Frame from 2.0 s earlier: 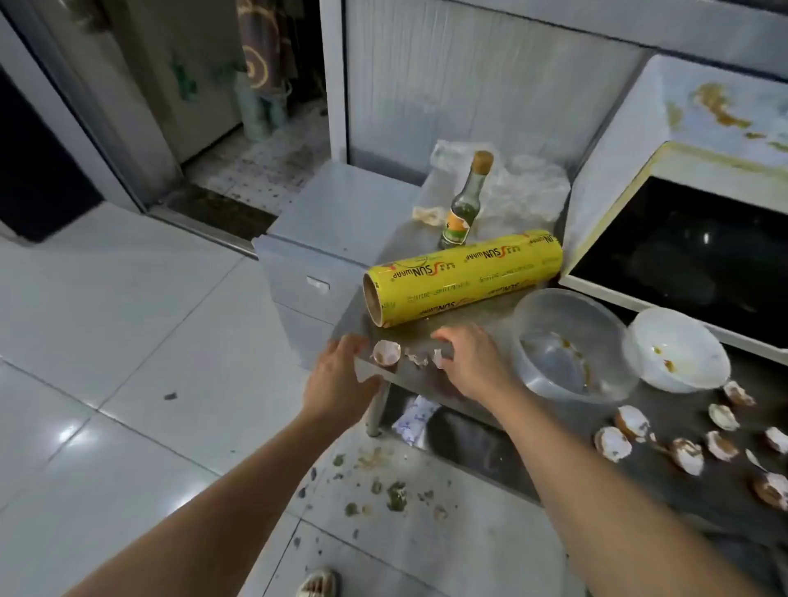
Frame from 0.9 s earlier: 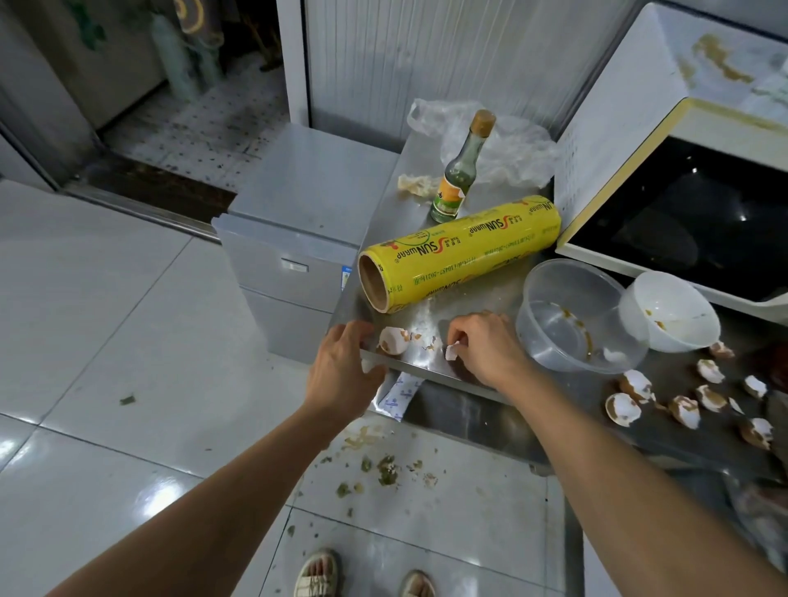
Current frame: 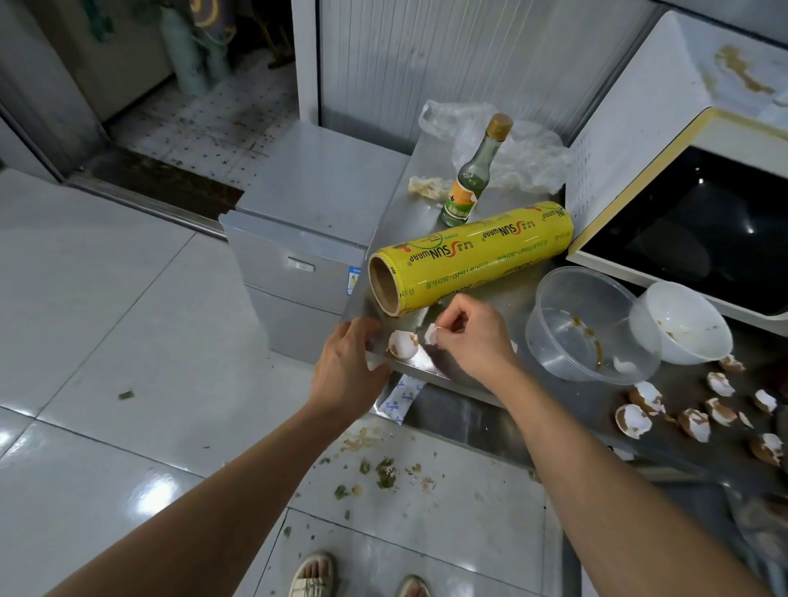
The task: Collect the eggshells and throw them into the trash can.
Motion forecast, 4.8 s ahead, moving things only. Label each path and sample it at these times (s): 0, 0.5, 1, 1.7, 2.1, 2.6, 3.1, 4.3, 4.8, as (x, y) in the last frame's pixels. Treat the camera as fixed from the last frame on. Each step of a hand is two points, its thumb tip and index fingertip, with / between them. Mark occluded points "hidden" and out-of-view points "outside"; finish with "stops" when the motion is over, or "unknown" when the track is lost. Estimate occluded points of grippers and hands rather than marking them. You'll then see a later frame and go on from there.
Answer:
brown eggshell half: (403, 343) (399, 343) (410, 342) (500, 344) (535, 376) (585, 407) (628, 411) (475, 404) (473, 400)
left hand: (390, 361)/(377, 323) (399, 364)/(387, 330) (421, 357)/(415, 336) (507, 357)/(513, 339) (551, 397)/(547, 363) (605, 430)/(598, 393) (649, 433)/(643, 399) (492, 420)/(480, 391) (485, 415)/(478, 389)
right hand: (436, 333)/(441, 331) (453, 335)/(438, 327) (512, 346)/(496, 335) (645, 383)/(639, 373) (677, 430)/(675, 406) (641, 443)/(663, 414) (688, 452)/(700, 428) (513, 386)/(510, 366) (504, 385)/(500, 382)

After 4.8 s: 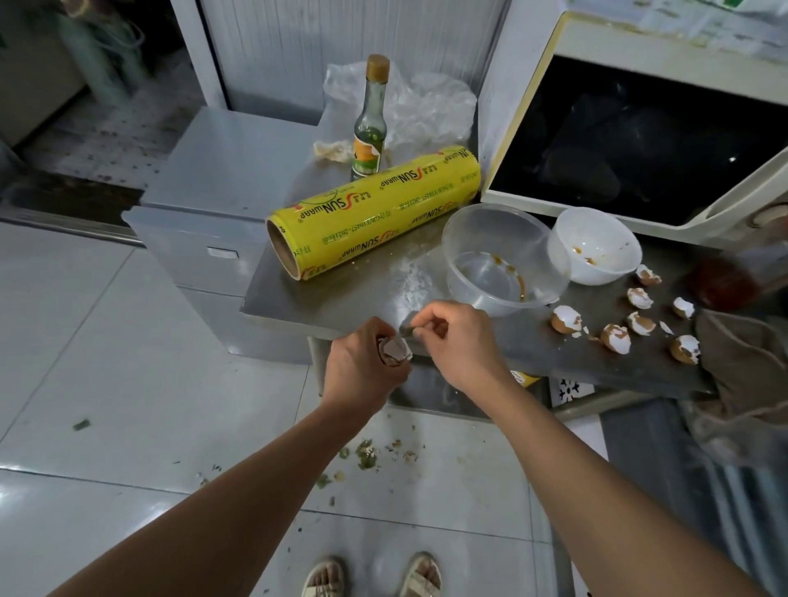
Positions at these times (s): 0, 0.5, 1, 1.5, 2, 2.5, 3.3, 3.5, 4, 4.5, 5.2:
brown eggshell half: (393, 351) (434, 372) (464, 380) (477, 375) (518, 352) (516, 338) (543, 333) (544, 334) (554, 358) (567, 375) (561, 385)
brown eggshell half: (616, 338) (616, 338) (616, 338) (616, 338) hidden hidden hidden (590, 322) (588, 329) (624, 337) (606, 314)
left hand: (404, 363)/(393, 339) (452, 382)/(434, 358) (474, 387)/(448, 368) (492, 381)/(466, 365) (540, 357)/(515, 334) (535, 344)/(513, 320) (563, 340)/(541, 319) (564, 340)/(541, 320) (574, 361)/(551, 341) (590, 384)/(564, 361) (581, 395)/(558, 370)
right hand: (418, 330)/(412, 327) (529, 359)/(501, 337) (518, 371)/(481, 329) (530, 389)/(492, 363) (600, 321)/(591, 310) (564, 317)/(550, 294) (608, 331)/(597, 309) (577, 340)/(579, 314) (603, 328)/(575, 316) (642, 336)/(621, 307) (607, 323)/(599, 298)

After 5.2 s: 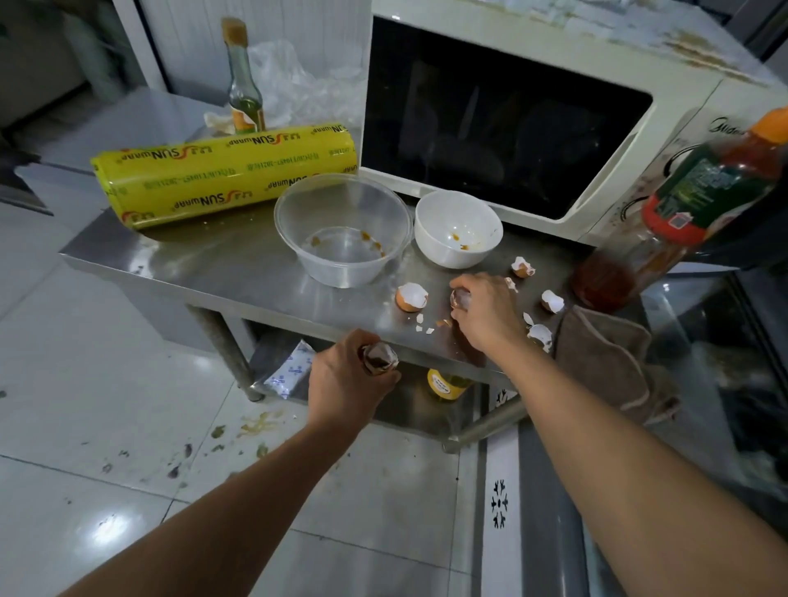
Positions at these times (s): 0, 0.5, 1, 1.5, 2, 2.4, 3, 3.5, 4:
brown eggshell half: (379, 358) (380, 369) (400, 375) (407, 369) (406, 369) (402, 370) (372, 336) (395, 316) (415, 311)
brown eggshell half: (411, 297) (411, 297) (411, 297) (411, 297) (411, 297) (411, 297) (407, 297) (483, 292) (466, 301)
left hand: (398, 370)/(380, 343) (402, 378)/(376, 354) (417, 382)/(391, 365) (425, 379)/(396, 355) (423, 377)/(396, 354) (421, 381)/(392, 363) (391, 345)/(363, 326) (416, 328)/(395, 298) (434, 325)/(419, 297)
right hand: (457, 306)/(454, 280) (463, 350)/(448, 307) (447, 359)/(415, 310) (458, 367)/(426, 319) (447, 367)/(414, 325) (463, 349)/(432, 312) (394, 306)/(401, 273) (456, 299)/(477, 271) (449, 318)/(458, 286)

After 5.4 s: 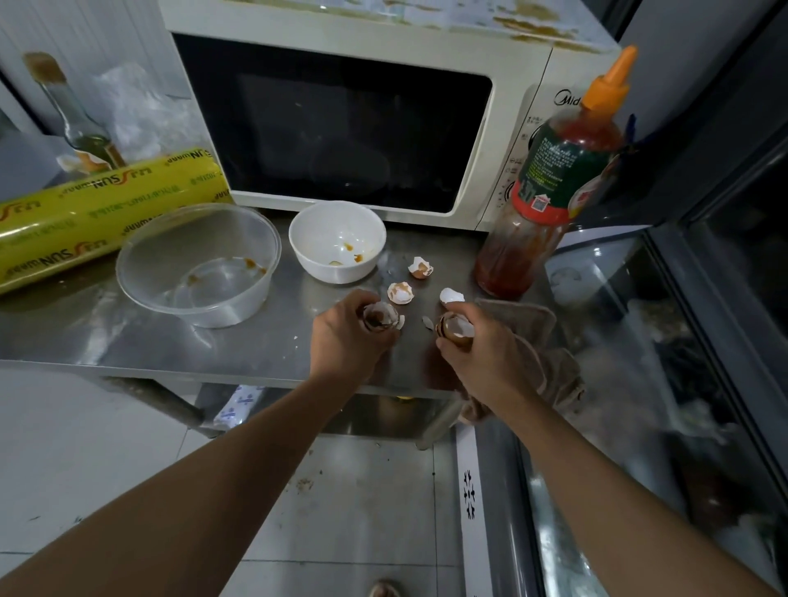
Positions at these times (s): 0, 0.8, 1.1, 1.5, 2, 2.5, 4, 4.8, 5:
brown eggshell half: (378, 318) (393, 317) (391, 319) (388, 319) (386, 313) (385, 312) (403, 296) (381, 308) (372, 319)
brown eggshell half: (456, 327) (471, 316) (474, 315) (466, 289) (450, 275) (419, 265) (464, 277) (443, 308) (443, 334)
left hand: (399, 327)/(381, 303) (407, 331)/(393, 308) (405, 335)/(393, 309) (403, 332)/(391, 305) (398, 326)/(388, 300) (395, 325)/(391, 289) (408, 306)/(405, 286) (391, 320)/(387, 294) (383, 331)/(379, 307)
right hand: (438, 336)/(445, 303) (458, 320)/(452, 294) (462, 318)/(454, 299) (452, 297)/(451, 269) (441, 288)/(436, 261) (407, 278)/(408, 252) (448, 290)/(449, 260) (436, 331)/(427, 307) (439, 359)/(422, 334)

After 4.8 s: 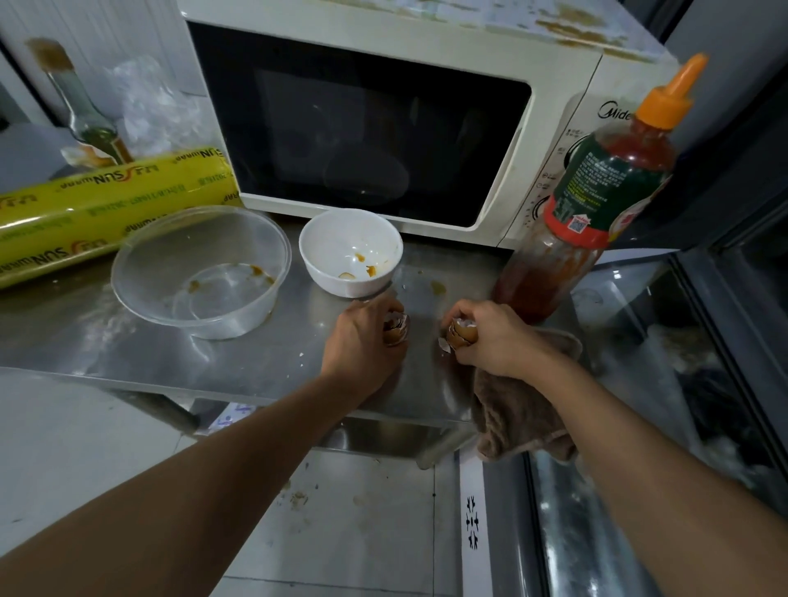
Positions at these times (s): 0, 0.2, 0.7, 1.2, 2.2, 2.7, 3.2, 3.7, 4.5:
brown eggshell half: (394, 327) (385, 339) (385, 369) (378, 434) (399, 456) (398, 452) (402, 456) (405, 455) (402, 443)
brown eggshell half: (462, 331) (462, 360) (458, 381) (459, 404) (464, 361) (474, 367) (478, 368) stops
small eggshell sliver: (443, 345) (440, 357) (435, 372) (431, 386) stops
left hand: (405, 341)/(402, 312) (396, 354)/(393, 327) (399, 385)/(394, 356) (391, 452)/(384, 414) (415, 474)/(412, 444) (421, 465)/(410, 435) (422, 469)/(408, 444) (423, 469)/(405, 432) (422, 458)/(400, 426)
right hand: (453, 355)/(443, 329) (455, 388)/(438, 359) (450, 405)/(434, 378) (444, 428)/(435, 395) (450, 379)/(449, 342) (459, 388)/(460, 330) (464, 393)/(465, 334) (469, 395)/(470, 336) (467, 417)/(426, 375)

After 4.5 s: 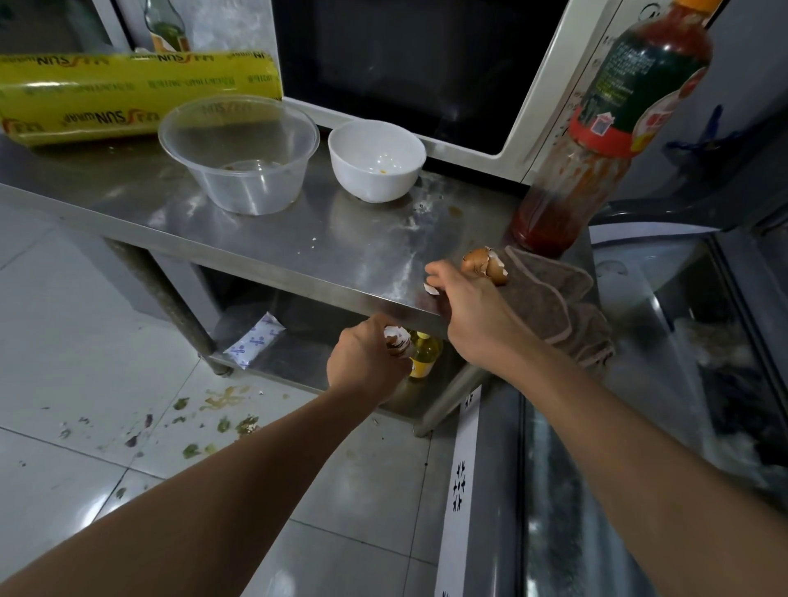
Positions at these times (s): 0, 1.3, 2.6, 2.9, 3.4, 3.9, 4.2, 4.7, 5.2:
brown eggshell half: (396, 340) (406, 334) (406, 262) (405, 247) (405, 244) (409, 240) (419, 236) (439, 264) outside
brown eggshell half: (484, 266) (484, 266) (487, 263) (483, 267) (478, 267) (488, 258) (506, 253) (565, 308) outside
left hand: (413, 355)/(397, 325) (411, 340)/(394, 327) (431, 283)/(412, 256) (421, 268)/(410, 246) (420, 260)/(413, 236) (421, 260)/(415, 235) (433, 261)/(426, 231) (447, 299)/(445, 258) outside
right hand: (462, 310)/(427, 267) (447, 328)/(407, 296) (484, 277)/(496, 222) (465, 280)/(477, 229) (458, 273)/(465, 242) (466, 263)/(476, 235) (482, 254)/(496, 221) (518, 313)/(545, 260) outside

